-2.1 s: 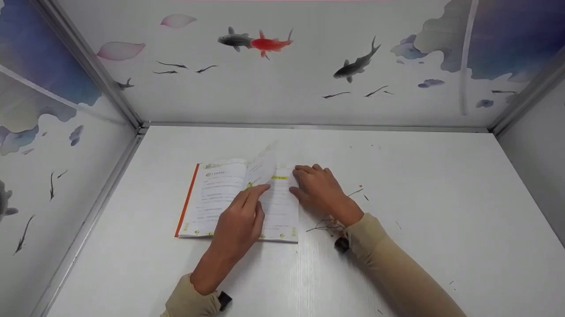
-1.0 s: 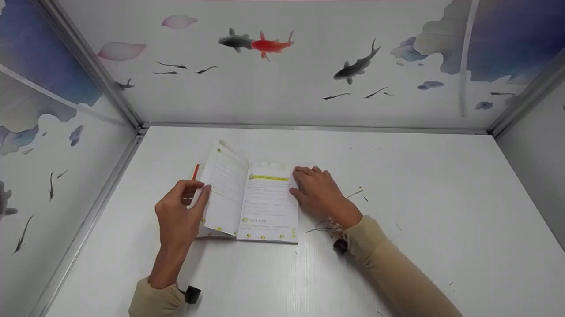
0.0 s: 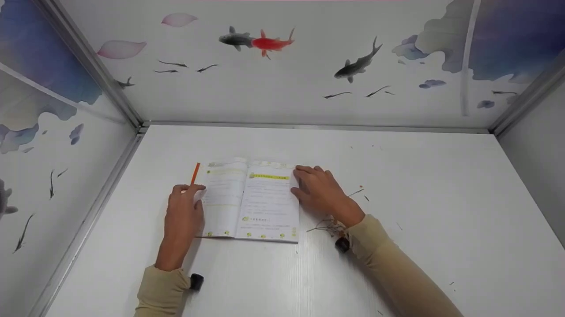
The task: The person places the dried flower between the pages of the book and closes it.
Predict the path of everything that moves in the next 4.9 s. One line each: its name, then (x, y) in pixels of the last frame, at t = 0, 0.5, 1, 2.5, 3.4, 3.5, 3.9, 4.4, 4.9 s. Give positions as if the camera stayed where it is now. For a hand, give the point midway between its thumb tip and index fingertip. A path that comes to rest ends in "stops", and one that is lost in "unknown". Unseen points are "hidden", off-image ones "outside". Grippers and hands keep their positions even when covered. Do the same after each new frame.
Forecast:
yellow dried flower: (352, 194) (352, 194) (352, 194) (340, 202) (337, 191) (336, 190) (323, 186) (299, 186) (281, 187)
left hand: (207, 195) (232, 190) (241, 190) stops
right hand: (297, 181) (297, 181) (297, 181) (359, 198) (360, 195) (358, 194) (345, 189) (323, 189) (303, 189)

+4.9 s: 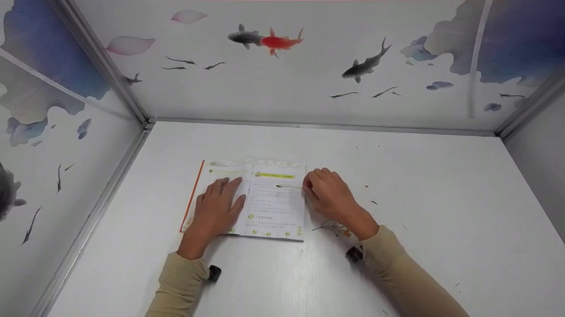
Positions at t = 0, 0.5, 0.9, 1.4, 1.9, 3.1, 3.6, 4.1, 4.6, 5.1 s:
yellow dried flower: (287, 186) (273, 191) (268, 189) (272, 187) (272, 187) (272, 187) (272, 187) (272, 187) (272, 187) hidden
left hand: (247, 188) (247, 188) (247, 188) (247, 188) (246, 188) (304, 216) (303, 212) (297, 210) (280, 197) (248, 186)
right hand: (309, 188) (296, 191) (289, 191) (297, 179) (302, 176) (302, 176) (311, 172) (304, 177) stops

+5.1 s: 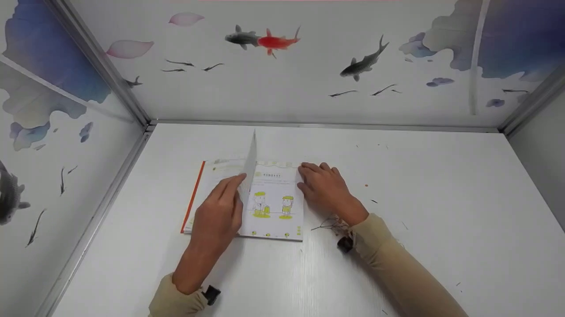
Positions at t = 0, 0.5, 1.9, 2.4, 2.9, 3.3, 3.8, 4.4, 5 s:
orange dried flower sprig: (331, 226) (331, 226) (331, 226) (331, 226) (331, 226) (331, 226) (322, 228) (323, 228) (313, 211)
left hand: (246, 186) (216, 185) (232, 193) (264, 199) stops
right hand: (303, 177) (303, 178) (303, 178) (303, 178) (310, 179) (321, 207) (331, 232) (336, 228) (323, 211)

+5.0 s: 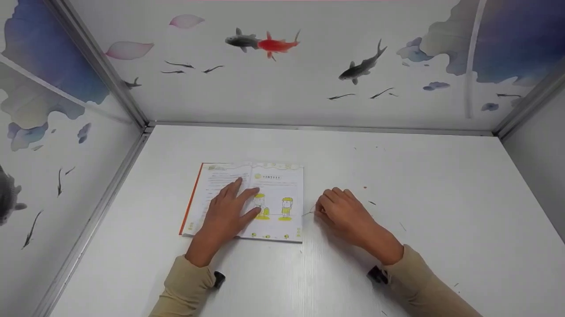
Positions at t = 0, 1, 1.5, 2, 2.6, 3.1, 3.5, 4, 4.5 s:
orange dried flower sprig: (313, 212) (271, 194) (261, 197) (275, 189) stops
left hand: (263, 201) (263, 200) (263, 200) (263, 200) (263, 200) (273, 204) (301, 221) (304, 224) (309, 223)
right hand: (323, 212) (283, 192) (276, 192) (293, 182) (302, 180) stops

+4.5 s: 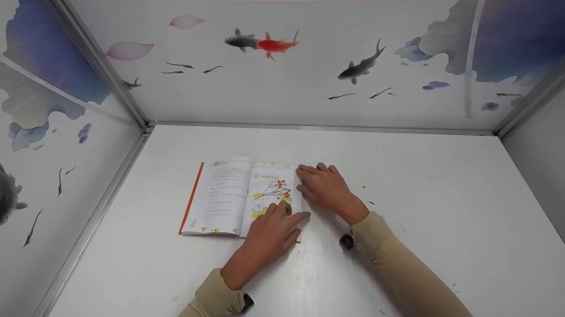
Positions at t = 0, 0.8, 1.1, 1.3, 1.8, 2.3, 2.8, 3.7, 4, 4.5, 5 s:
orange-covered book: (245, 200) (245, 199) (245, 199) (245, 199) (245, 199) (246, 199) (246, 199) (245, 201) (245, 200) (249, 200) (255, 195)
left hand: (308, 222) (294, 210) (287, 206) (280, 203) (256, 195) (227, 192) (205, 200) (202, 206) (204, 205) (215, 201) (225, 191)

